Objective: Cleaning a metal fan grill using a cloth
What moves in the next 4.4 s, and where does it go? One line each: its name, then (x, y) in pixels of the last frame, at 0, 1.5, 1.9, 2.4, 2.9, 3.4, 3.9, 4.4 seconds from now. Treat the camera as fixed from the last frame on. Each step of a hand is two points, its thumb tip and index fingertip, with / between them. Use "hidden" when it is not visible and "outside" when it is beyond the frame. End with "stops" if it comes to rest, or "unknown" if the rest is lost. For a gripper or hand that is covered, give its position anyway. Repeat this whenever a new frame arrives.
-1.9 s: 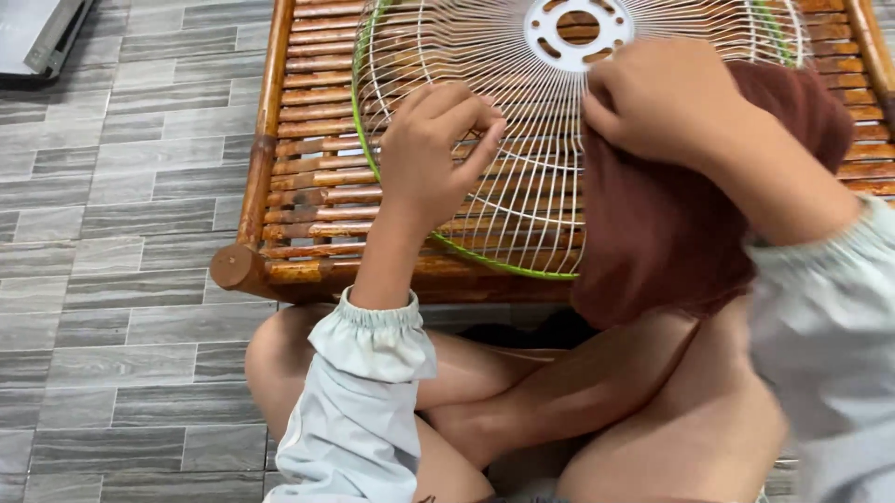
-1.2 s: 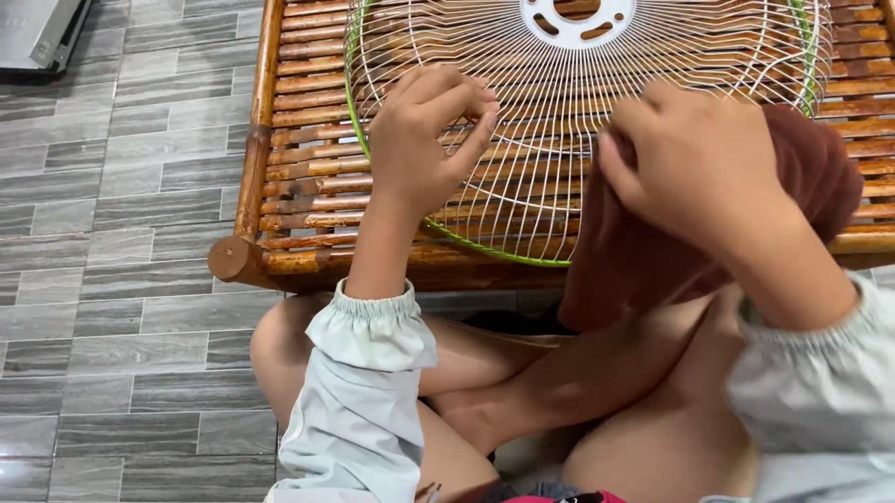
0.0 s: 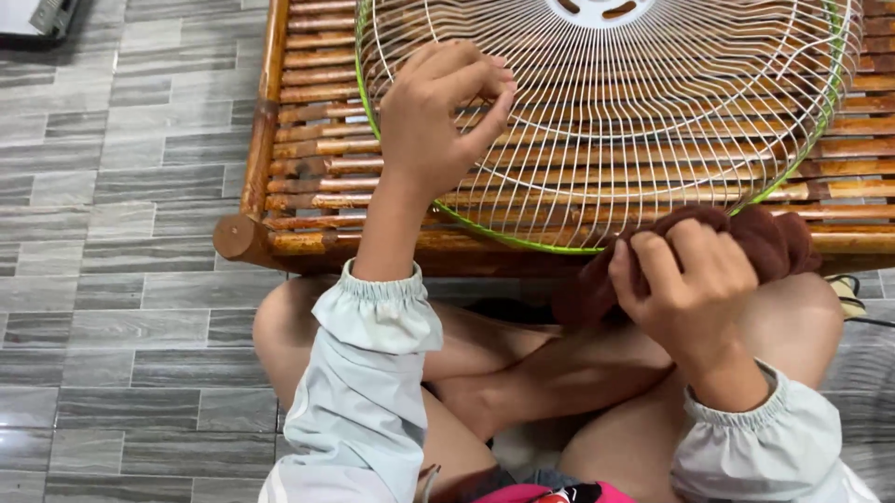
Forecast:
round white wire fan grill with green rim: (601, 11) (633, 15) (624, 15) (594, 12) outside (597, 2) outside outside
dark brown cloth: (692, 254) (696, 201) (692, 221) (707, 230) (677, 154) (658, 200) (672, 190) (647, 177)
left hand: (509, 86)/(508, 97) (536, 103)/(532, 117) (511, 81)/(505, 91) (545, 136)/(523, 106) (514, 106)/(520, 95) (493, 100)/(507, 96) (494, 96)/(509, 91) (484, 96)/(508, 79)
right hand: (628, 227)/(641, 233) (624, 98)/(644, 85) (621, 147)/(642, 138) (639, 226)/(663, 125) outside (541, 128)/(556, 113) (526, 172)/(539, 156) (533, 101)/(554, 101)

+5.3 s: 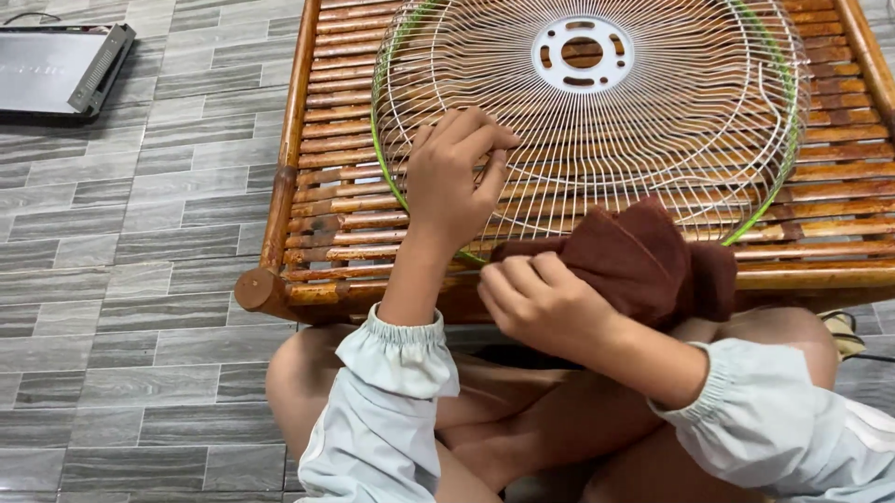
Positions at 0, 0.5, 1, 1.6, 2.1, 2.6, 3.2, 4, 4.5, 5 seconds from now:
dark brown cloth: (629, 265) (589, 189) (613, 207) (635, 223) (643, 260) (631, 255) (623, 270) (607, 191) (670, 254) (660, 259)
right hand: (496, 272)/(507, 276) (553, 55)/(575, 54) (575, 76)/(599, 80) (585, 112)/(606, 116) (591, 200)/(618, 207) (586, 171)/(620, 167) (581, 195)/(607, 192) (571, 56)/(587, 50) (609, 176)/(636, 187) (625, 199)/(647, 212)

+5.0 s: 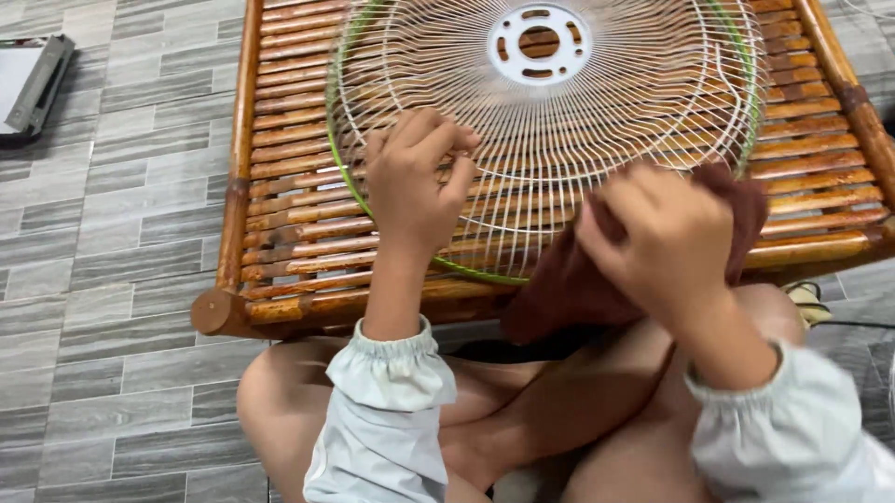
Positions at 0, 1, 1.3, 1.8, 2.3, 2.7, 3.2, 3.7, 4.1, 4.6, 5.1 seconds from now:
round white wire fan grill with green rim: (540, 60) (540, 62) (537, 63) (540, 68) (537, 72) (524, 83) (510, 79) (513, 75) (512, 74) (517, 67) (520, 69)
dark brown cloth: (629, 254) (663, 279) (598, 247) (586, 273) (606, 301) (639, 264) (613, 284) (581, 264) (596, 273) (643, 276) (618, 268)
left hand: (461, 151)/(478, 151) (457, 152)/(477, 147) (461, 154)/(475, 149) (462, 156)/(478, 152) (463, 165)/(473, 164) (433, 141)/(439, 141) (467, 167)/(462, 174) (480, 175)/(471, 179) (484, 174)/(471, 176) (481, 170)/(474, 180) (476, 168)/(476, 177)
right hand: (589, 197)/(612, 208) (609, 260)/(618, 263) (550, 152)/(564, 154) (491, 219)/(507, 229) (579, 282)/(590, 272) (631, 166)/(648, 160) (532, 278)/(537, 277) (539, 191)/(553, 201) (550, 174)/(569, 187) (589, 256)/(600, 260) (584, 215)/(599, 219)

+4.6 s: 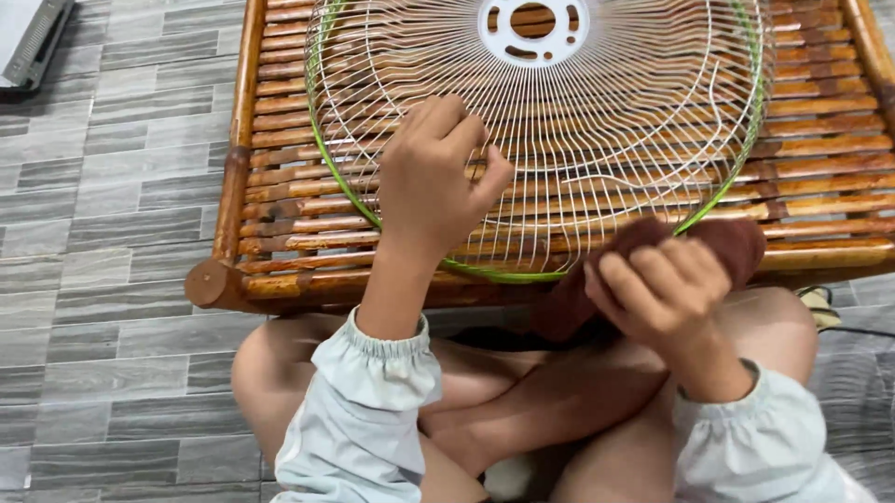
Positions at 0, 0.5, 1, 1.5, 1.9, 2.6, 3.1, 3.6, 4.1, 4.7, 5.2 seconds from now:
dark brown cloth: (650, 270) (625, 260) (631, 246) (653, 251) (647, 259) (651, 267) (661, 271) (662, 267) (645, 261) (658, 223) (644, 215)
left hand: (489, 148)/(481, 159) (484, 147)/(484, 155) (484, 148)/(480, 157) (484, 147)/(483, 153) (479, 144)/(483, 153) (475, 144)/(478, 151) (476, 151)/(477, 150) (479, 152)/(480, 155) (482, 146)/(488, 141) (450, 103)/(459, 110) (459, 105)/(453, 111)
right hand: (596, 246)/(607, 251) (594, 203)/(609, 207) (589, 124)/(616, 140) (625, 137)/(650, 154) (637, 194)/(652, 199) (654, 219)/(672, 220) (617, 253)/(629, 260) (564, 273)/(580, 278) (577, 218)/(588, 231) (602, 111)/(625, 117) (562, 119)/(591, 130)

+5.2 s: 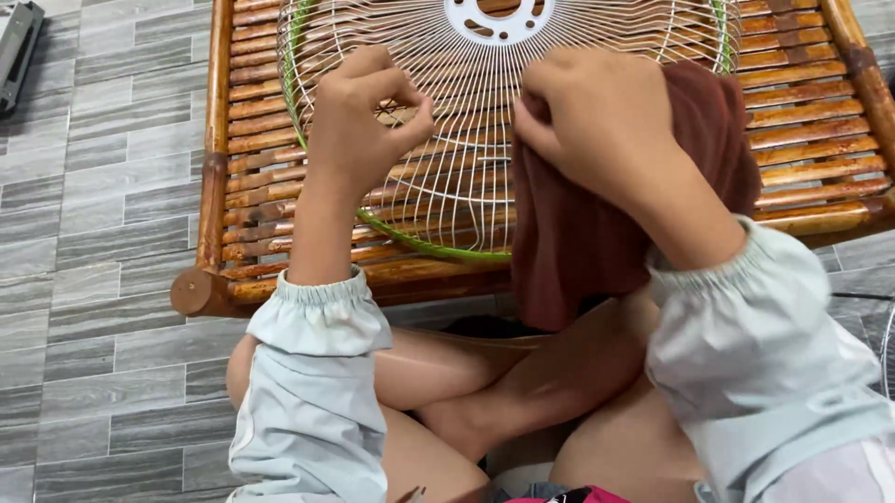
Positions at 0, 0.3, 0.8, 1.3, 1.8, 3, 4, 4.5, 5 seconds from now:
dark brown cloth: (615, 196) (610, 214) (610, 218) (607, 229) (599, 235) (612, 245) (641, 224) (651, 221) (657, 231)
right hand: (527, 106)/(557, 114) (541, 142)/(561, 141) (550, 156)/(571, 158) (538, 158)/(556, 169) (524, 164)/(539, 174) (591, 162)/(606, 175) (602, 114)/(621, 123) (596, 122)/(616, 138) (653, 146)/(674, 156)

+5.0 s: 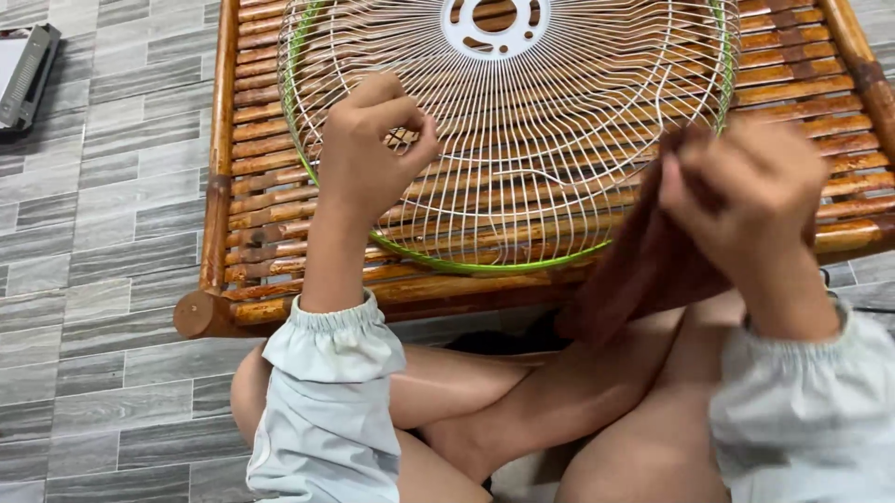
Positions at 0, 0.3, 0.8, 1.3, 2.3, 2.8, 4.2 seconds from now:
round white wire fan grill with green rim: (498, 32) (498, 27) (500, 28) (501, 31) (490, 38) (480, 37) (474, 46)
dark brown cloth: (664, 245) (673, 237) (650, 200) (652, 211) (639, 233) (631, 215) (670, 238)
left hand: (428, 120)/(424, 136) (429, 119)/(425, 133) (427, 119)/(424, 135) (426, 116)/(419, 135) (500, 164)/(500, 132) (473, 178)/(480, 145) (463, 178)/(473, 148)
right hand: (659, 157)/(681, 168) (643, 147)/(657, 153) (539, 110)/(568, 116) (551, 153)/(577, 154) (607, 158)/(630, 173) (592, 109)/(615, 117) (663, 145)/(680, 152)

